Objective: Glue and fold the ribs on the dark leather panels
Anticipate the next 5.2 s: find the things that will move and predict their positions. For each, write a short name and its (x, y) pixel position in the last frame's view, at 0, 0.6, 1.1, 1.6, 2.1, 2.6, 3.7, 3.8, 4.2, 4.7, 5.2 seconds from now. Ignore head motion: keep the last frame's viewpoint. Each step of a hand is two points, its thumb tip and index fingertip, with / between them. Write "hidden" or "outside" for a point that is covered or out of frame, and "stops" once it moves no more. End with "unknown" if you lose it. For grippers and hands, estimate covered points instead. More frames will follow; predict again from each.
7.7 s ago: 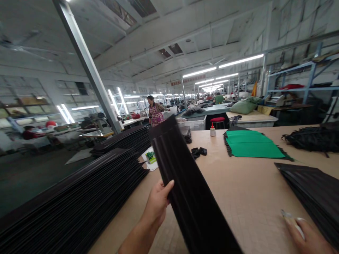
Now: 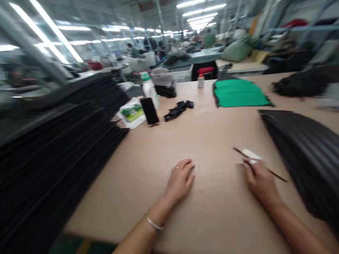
dark ribbed leather panel: (313, 148) outside (198, 180) (198, 202) (196, 201) (189, 203) (194, 198) (194, 201) (184, 174) (183, 183) (202, 196)
left hand: (194, 175)/(196, 167) (196, 174)/(200, 165) (171, 170)/(174, 162) (191, 192)/(192, 180) (179, 187)/(182, 180) (140, 195)/(148, 183) (186, 182)/(186, 176) (200, 182)/(197, 177) (183, 151)/(181, 156) (169, 193)/(163, 199) (204, 216)/(208, 221)
right hand: (240, 166)/(236, 161) (322, 169)/(330, 161) (226, 204)/(214, 191) (204, 192)/(198, 182) (207, 181)/(205, 178) unknown

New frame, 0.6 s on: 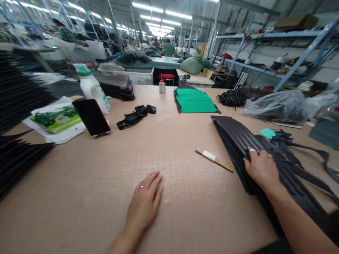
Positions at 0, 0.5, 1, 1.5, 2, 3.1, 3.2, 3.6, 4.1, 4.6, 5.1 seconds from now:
dark ribbed leather panel: (257, 155) (159, 201) (162, 226) (160, 225) (151, 232) (157, 221) (158, 224) (140, 199) (142, 208) (167, 214) (169, 217)
left hand: (159, 189)/(164, 177) (124, 198)/(127, 186) (153, 215)/(154, 199) (138, 215)/(142, 203) outside/(84, 230) (147, 204)/(147, 196) (164, 197)/(160, 193) (140, 168)/(138, 174) (123, 229)/(112, 243) (169, 241)/(175, 243) (153, 201)/(156, 192)
right hand: (248, 158)/(251, 151) (191, 214)/(179, 204) (169, 209)/(162, 199) (171, 194)/(170, 191) unknown

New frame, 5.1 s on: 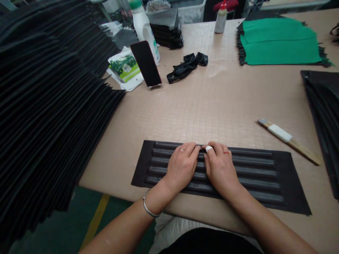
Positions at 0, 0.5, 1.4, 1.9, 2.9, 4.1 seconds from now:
dark ribbed leather panel: (212, 173) (204, 172) (197, 161) (198, 159) (217, 168) (217, 168)
wooden-handled tool with white tape: (288, 140) (288, 140) (288, 140) (219, 127) (176, 127) (260, 160)
left hand: (198, 155)/(201, 148) (175, 152)/(178, 145) (154, 132)/(154, 122) (156, 133)/(153, 119) (157, 133)/(153, 120) (168, 135)/(163, 124)
right hand: (206, 154)/(203, 149) (232, 154)/(228, 150) (257, 161)/(263, 143) (209, 129)/(205, 117) (166, 127)/(160, 118) (242, 156)/(221, 143)

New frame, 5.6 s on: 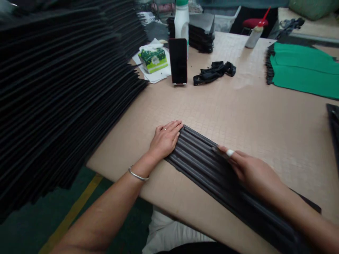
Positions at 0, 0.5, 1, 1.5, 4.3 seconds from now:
wooden-handled tool with white tape: hidden (214, 141) (217, 152) (220, 164) (241, 189)

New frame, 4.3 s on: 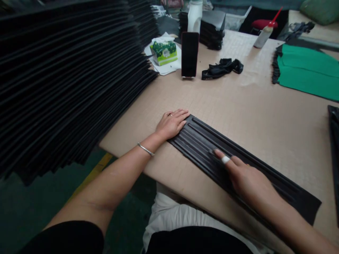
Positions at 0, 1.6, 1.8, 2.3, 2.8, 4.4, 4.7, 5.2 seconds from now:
wooden-handled tool with white tape: (241, 173) (209, 145) (206, 139) (229, 160) (260, 189) (230, 168) (205, 146) hidden
right hand: (238, 171)/(218, 152) (194, 139)/(187, 131) (190, 136)/(187, 133) unknown

